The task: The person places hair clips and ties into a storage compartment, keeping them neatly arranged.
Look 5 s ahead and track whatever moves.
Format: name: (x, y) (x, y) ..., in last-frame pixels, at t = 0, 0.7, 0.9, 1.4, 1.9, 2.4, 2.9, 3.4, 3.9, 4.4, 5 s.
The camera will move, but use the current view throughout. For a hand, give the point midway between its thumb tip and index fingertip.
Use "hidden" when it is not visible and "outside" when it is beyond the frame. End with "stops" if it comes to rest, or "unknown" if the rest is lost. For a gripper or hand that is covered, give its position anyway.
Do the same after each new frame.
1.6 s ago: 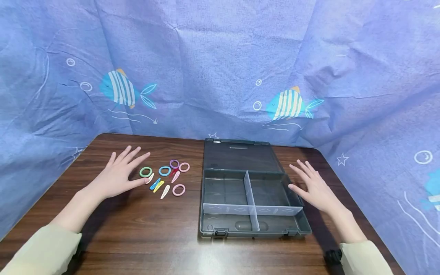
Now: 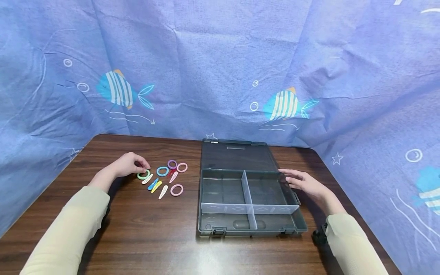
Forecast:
green hair tie: (144, 174) (145, 168) (150, 167) (168, 166) (184, 165) (208, 159) (231, 158) (250, 165) (261, 184) (258, 197) (258, 204)
left hand: (145, 172) (145, 166) (151, 165) (169, 164) (184, 161) (210, 155) (235, 154) (254, 162) (267, 183) (265, 197) (265, 203)

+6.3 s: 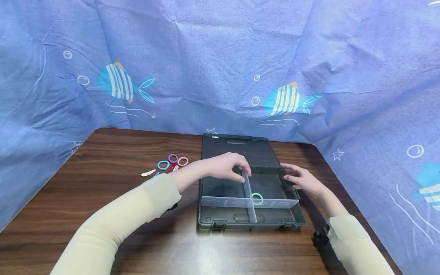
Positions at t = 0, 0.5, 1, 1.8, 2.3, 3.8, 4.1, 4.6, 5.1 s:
pink hair tie: (178, 183) (178, 183) (178, 183) (178, 183) (177, 183) (180, 174) (184, 169) (194, 161) (208, 155)
left hand: (248, 180) (233, 178) (212, 176) (186, 177) (179, 181) (185, 172) (189, 166) (198, 159) (213, 152)

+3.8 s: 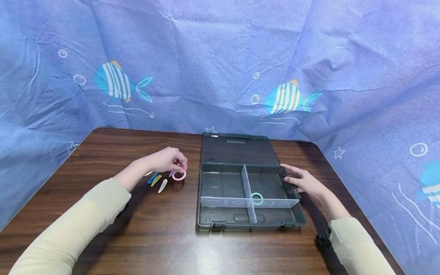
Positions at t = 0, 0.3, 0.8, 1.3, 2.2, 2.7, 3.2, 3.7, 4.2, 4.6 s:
pink hair tie: (179, 175) (183, 169) (192, 161) (207, 155) (242, 156) (260, 162) (269, 174) (271, 187) (270, 195) (269, 198)
left hand: (183, 173) (187, 167) (197, 159) (212, 152) (249, 154) (267, 160) (276, 174) (279, 187) (278, 196) (278, 199)

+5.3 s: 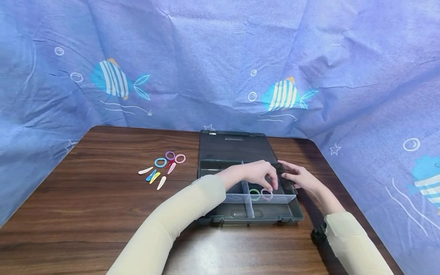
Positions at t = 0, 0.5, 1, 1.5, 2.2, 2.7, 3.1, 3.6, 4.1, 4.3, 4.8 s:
left hand: (275, 191) (272, 193) (257, 192) (239, 189) (214, 186) (192, 175) (179, 162) (166, 155) (162, 159) stops

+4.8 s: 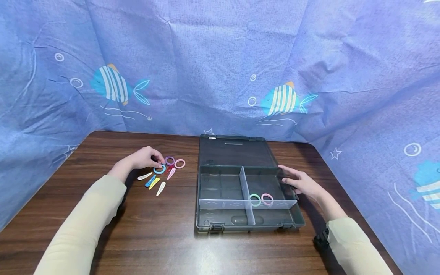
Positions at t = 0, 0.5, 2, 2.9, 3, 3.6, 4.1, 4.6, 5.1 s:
blue hair tie: (159, 169) (159, 170) (171, 160) (199, 156) (203, 156) (226, 154) (245, 157) (262, 170) (272, 181)
left hand: (161, 167) (161, 168) (175, 157) (203, 152) (207, 152) (232, 149) (251, 153) (269, 166) (279, 177)

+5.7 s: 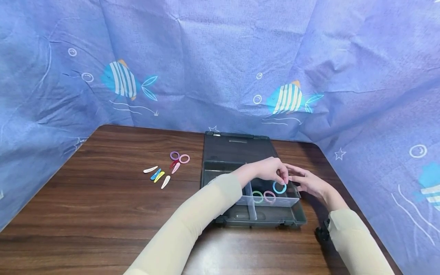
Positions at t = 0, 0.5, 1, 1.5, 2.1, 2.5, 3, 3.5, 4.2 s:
blue hair tie: (280, 187) (281, 193) (284, 199) stops
left hand: (286, 186) (288, 191) (290, 195) (291, 194) (289, 195) (286, 194) (270, 188) (244, 178) (210, 157)

